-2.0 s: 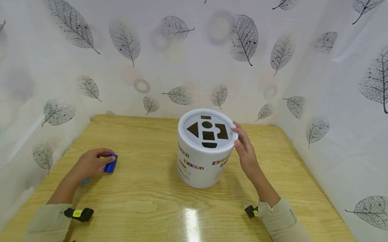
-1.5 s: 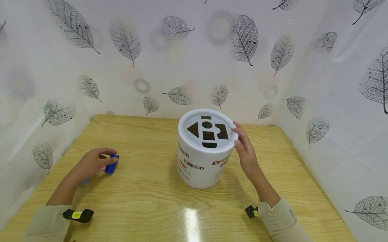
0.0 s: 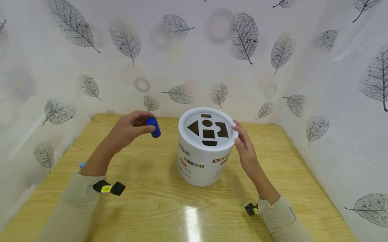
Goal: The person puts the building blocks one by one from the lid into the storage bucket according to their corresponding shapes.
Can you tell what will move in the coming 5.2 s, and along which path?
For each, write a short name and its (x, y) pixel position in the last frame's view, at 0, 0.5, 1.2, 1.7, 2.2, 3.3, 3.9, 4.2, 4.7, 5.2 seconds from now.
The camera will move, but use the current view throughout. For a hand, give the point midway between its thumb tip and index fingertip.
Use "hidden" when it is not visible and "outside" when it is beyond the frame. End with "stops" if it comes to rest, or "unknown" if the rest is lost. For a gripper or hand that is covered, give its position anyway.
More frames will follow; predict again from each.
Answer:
dark blue cylinder block: (154, 128) (178, 115) (199, 113) (207, 118) (209, 124) hidden hidden hidden hidden hidden
left hand: (154, 124) (181, 109) (202, 108) (209, 114) (210, 118) (157, 121) (114, 147) (107, 156) (104, 162) (103, 163)

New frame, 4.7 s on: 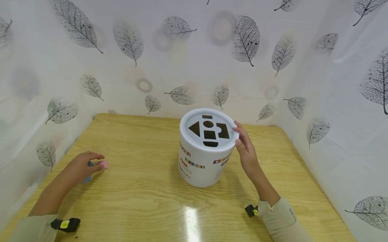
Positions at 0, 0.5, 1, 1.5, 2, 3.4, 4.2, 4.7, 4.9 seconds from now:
pink semicircle block: (103, 165) (103, 165) (103, 164) (105, 162) (112, 156) (180, 129) (209, 136) (214, 140) (214, 140)
left hand: (105, 162) (105, 162) (106, 163) (107, 159) (113, 153) (181, 129) (213, 137) (217, 140) (216, 141)

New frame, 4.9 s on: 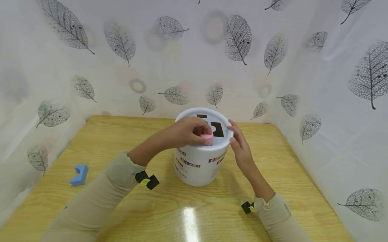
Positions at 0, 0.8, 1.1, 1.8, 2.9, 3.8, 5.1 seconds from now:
light blue arch block: (81, 175) (81, 175) (81, 175) (81, 175) (81, 175) (82, 175) (93, 171)
left hand: (211, 140) (208, 138) (200, 134) (149, 133) (85, 164) (80, 173) (90, 169)

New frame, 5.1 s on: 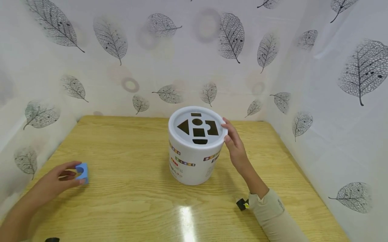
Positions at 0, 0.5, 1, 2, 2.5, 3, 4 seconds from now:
light blue arch block: (83, 173) (102, 162) (122, 148) (171, 116) (199, 118) (214, 122) (213, 126)
left hand: (82, 171) (99, 159) (118, 145) (168, 116) (197, 117) (213, 120) (212, 125)

